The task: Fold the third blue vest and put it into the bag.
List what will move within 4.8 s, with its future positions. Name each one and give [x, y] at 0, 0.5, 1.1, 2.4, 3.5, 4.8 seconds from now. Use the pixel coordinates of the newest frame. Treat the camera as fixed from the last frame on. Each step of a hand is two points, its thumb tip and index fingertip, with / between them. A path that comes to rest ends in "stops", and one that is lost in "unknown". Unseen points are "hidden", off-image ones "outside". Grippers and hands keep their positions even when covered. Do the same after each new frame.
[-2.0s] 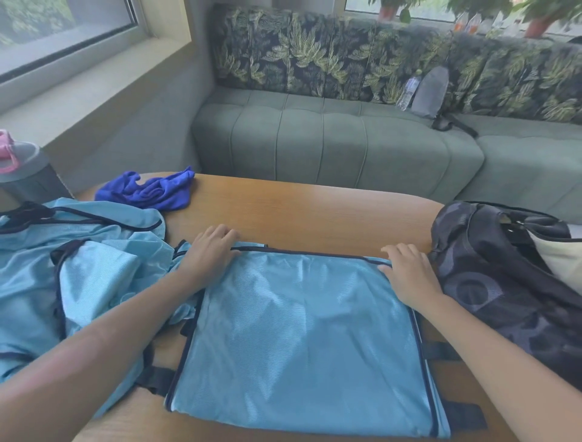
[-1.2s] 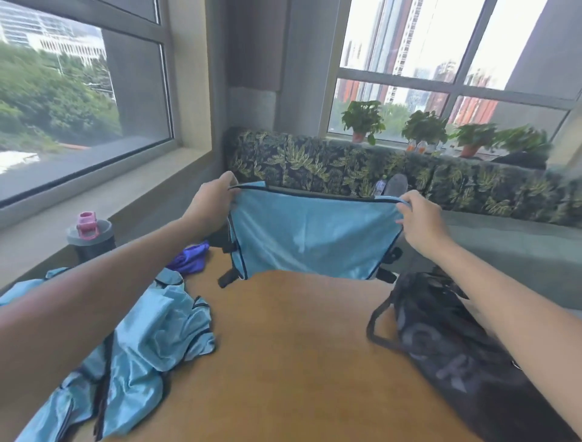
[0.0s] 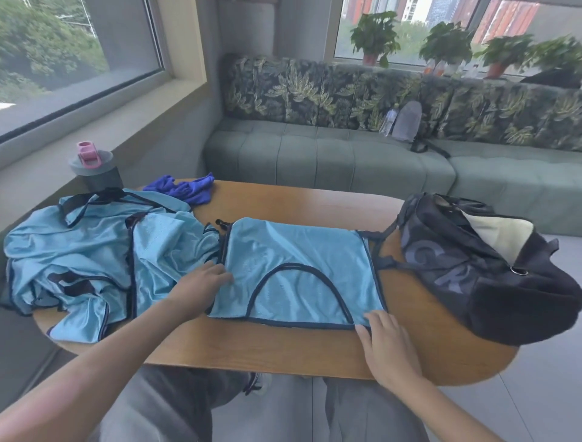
light blue vest with dark trim: [298, 273] [304, 271] [309, 269] [307, 291] [302, 299] [302, 289]
left hand: [202, 285]/[230, 281] [268, 315]/[289, 318] [228, 269]/[225, 261] [244, 396]/[251, 339] [244, 278]/[242, 279] [274, 304]/[265, 280]
right hand: [361, 321]/[363, 317] [374, 247]/[377, 257] [321, 332]/[315, 322] [354, 386]/[356, 332] [375, 287]/[369, 288] [254, 262]/[244, 248]

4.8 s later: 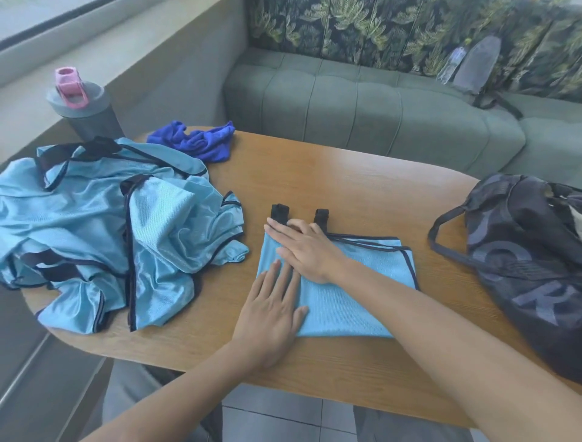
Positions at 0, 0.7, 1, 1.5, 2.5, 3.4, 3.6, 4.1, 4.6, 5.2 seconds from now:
light blue vest with dark trim: [338, 287] [348, 301] [335, 288] [337, 292] [347, 313] [346, 288] [349, 290] [344, 284] [340, 279] [345, 301]
left hand: [303, 303]/[293, 269] [301, 258]/[321, 238] [319, 254]/[329, 234] [289, 334]/[306, 296] [298, 312]/[286, 329] [334, 290]/[339, 267] [337, 288]/[344, 260] [330, 285]/[337, 254] [331, 291]/[328, 252] [316, 308]/[321, 277]
right hand: [281, 247]/[269, 226] [362, 244]/[363, 224] [378, 252]/[397, 240] [366, 354]/[361, 293] [397, 346]/[391, 338] [394, 289]/[396, 278] [393, 327]/[379, 295] [410, 312]/[406, 286] [412, 279]/[416, 246] [379, 319]/[377, 296]

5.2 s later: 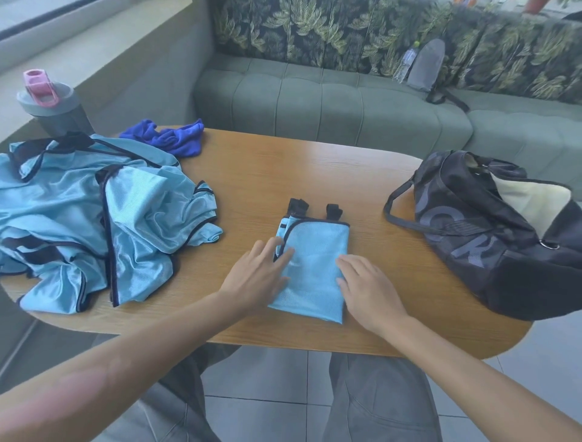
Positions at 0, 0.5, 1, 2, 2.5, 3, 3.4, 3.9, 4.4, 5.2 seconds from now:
light blue vest with dark trim: [311, 267] [306, 281] [303, 302] [304, 271] [310, 273] [316, 263] [319, 268] [372, 267] [467, 216] [503, 191]
left hand: [286, 275]/[289, 248] [273, 303]/[288, 270] [253, 342]/[296, 321] [278, 247]/[264, 269] [297, 278]/[299, 257] [302, 268]/[296, 259] [315, 257]/[317, 275] [351, 267]/[351, 255] [442, 212]/[442, 205] [486, 177]/[496, 160]
right hand: [342, 280]/[340, 261] [316, 347]/[325, 278] [333, 346]/[320, 304] [336, 250]/[342, 267] [335, 259]/[339, 252] [340, 275]/[341, 250] [342, 251]/[344, 247] [399, 244]/[390, 250] [534, 214]/[506, 205] [533, 195]/[520, 197]

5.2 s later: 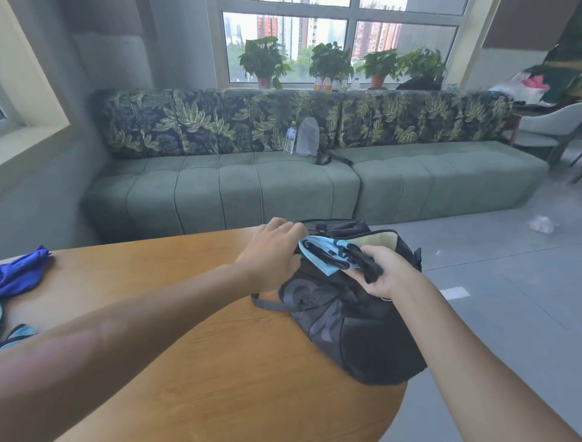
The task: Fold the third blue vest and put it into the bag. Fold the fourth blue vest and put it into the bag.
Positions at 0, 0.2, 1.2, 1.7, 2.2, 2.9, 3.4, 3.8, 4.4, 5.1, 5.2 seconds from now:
light blue vest with dark trim: [332, 255] [327, 256] [321, 240] [318, 246] [310, 253] stops
light blue vest with dark trim: [16, 335] [16, 335] [16, 335] [16, 335] [16, 335] [16, 335] [16, 335] [16, 335] [16, 335] [65, 344] [97, 336]
left hand: [298, 252]/[305, 233] [294, 268]/[302, 245] [293, 244]/[302, 250] [289, 244]/[303, 248] [281, 250]/[292, 254] [282, 267]/[297, 247] [148, 392]/[156, 362] outside outside outside outside
right hand: [356, 253]/[348, 257] [345, 255]/[340, 260] [326, 231]/[322, 230] [330, 262]/[328, 232] [321, 260]/[310, 241] [325, 244]/[311, 238] [227, 365]/[214, 348] outside/[140, 437] outside [3, 341]/[10, 361] [40, 332]/[56, 352]

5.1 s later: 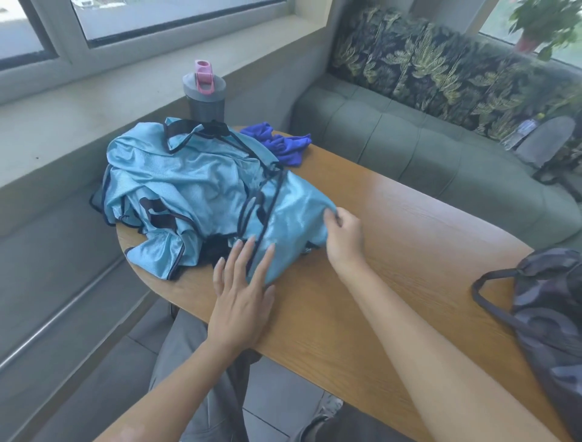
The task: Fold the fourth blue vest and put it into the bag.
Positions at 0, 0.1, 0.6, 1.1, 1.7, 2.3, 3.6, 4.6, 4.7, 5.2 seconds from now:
light blue vest with dark trim: [286, 219] [306, 227] [347, 263] [347, 262] [360, 265] [352, 264] [352, 261] [375, 238] [377, 237] [372, 242]
left hand: [268, 289]/[266, 247] [267, 287]/[259, 245] [278, 287]/[275, 278] [326, 266]/[330, 264] [323, 223]/[325, 230] [328, 203]/[325, 198] [341, 275]/[341, 246] [402, 323]/[365, 283] [402, 350]/[377, 289] [327, 337]/[346, 329]
right hand: [328, 210]/[332, 229] [352, 219]/[351, 240] [427, 294]/[424, 279] [333, 311]/[338, 310] [464, 324]/[486, 285] [437, 350]/[446, 356] [461, 363]/[475, 362] [521, 298]/[530, 275] [515, 304]/[525, 286] [502, 357]/[483, 337]

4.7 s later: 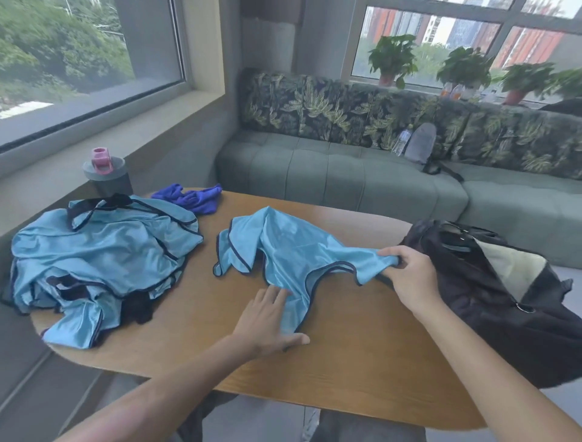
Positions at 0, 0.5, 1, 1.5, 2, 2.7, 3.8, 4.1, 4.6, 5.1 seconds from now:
light blue vest with dark trim: [293, 253] [289, 265] [279, 302] [280, 379] outside outside [313, 401] [308, 353] [298, 329] [295, 338]
left hand: [311, 338]/[289, 295] [255, 351]/[268, 338] [200, 378]/[228, 361] [191, 391]/[204, 384] [149, 289]/[154, 286] [67, 228]/[90, 135] [225, 208]/[235, 197] [247, 196]/[243, 191] [258, 234]/[255, 231] [248, 280]/[252, 271]
right hand: [379, 271]/[377, 255] [388, 316]/[374, 306] [388, 368]/[377, 347] [441, 369]/[432, 367] outside unknown

